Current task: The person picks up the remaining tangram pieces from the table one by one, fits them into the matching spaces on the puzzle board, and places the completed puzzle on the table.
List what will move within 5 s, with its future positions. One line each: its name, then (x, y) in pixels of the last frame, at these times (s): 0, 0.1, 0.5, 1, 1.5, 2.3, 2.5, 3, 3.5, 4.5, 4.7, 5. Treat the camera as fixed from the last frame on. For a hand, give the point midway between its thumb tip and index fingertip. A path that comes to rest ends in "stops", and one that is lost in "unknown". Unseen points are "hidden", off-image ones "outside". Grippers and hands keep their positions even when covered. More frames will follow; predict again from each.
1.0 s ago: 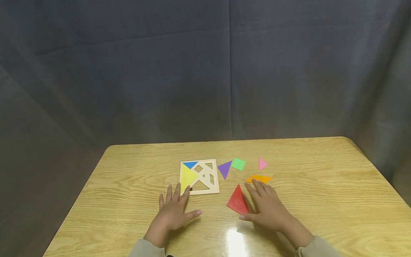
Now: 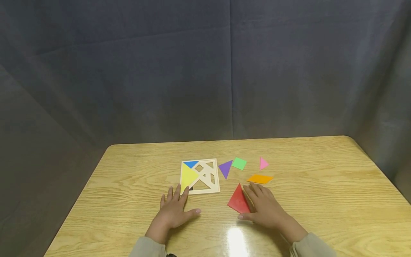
large red triangle piece: (239, 202) (239, 202) (239, 202) (239, 202) (239, 202) (239, 202) (239, 202) (240, 203) (243, 205) (235, 207) (230, 200) (228, 198)
right hand: (240, 196) (239, 196) (240, 198) (238, 197) (237, 194) (236, 197) (236, 197) (238, 196) (242, 191) (240, 192) (237, 189) (235, 188)

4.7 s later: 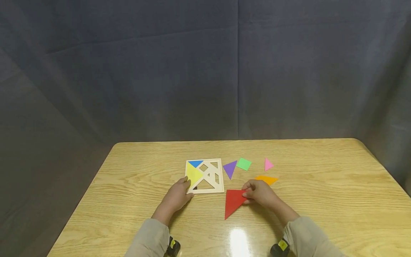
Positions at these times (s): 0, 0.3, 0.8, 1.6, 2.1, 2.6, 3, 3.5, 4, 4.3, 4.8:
large red triangle piece: (234, 200) (232, 198) (228, 195) (222, 188) (219, 186) (217, 185) (215, 184) (212, 184) (210, 183) (208, 184) (207, 183)
right hand: (241, 189) (239, 188) (236, 186) (230, 182) (228, 181) (226, 181) (224, 181) (221, 180) (219, 180) (216, 180) (215, 181)

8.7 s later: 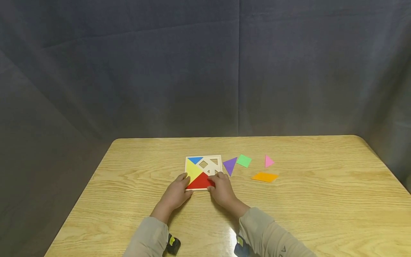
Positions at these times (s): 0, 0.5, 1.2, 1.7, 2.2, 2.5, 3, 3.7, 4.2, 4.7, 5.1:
right hand: (208, 180) (210, 181) (210, 182) (212, 184) (217, 182) (223, 181) (230, 179) (240, 175) (246, 173) (253, 172) (257, 172)

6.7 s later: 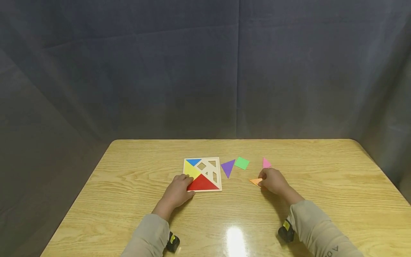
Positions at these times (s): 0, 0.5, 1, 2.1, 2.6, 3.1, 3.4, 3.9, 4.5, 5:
orange parallelogram piece: (259, 182) (262, 186) (256, 187) (243, 182) (236, 179) (232, 178) (230, 177) (227, 176) (223, 175) (221, 174)
right hand: (257, 179) (259, 179) (254, 179) (244, 175) (239, 172) (235, 171) (234, 170) (231, 169) (229, 169) (227, 168)

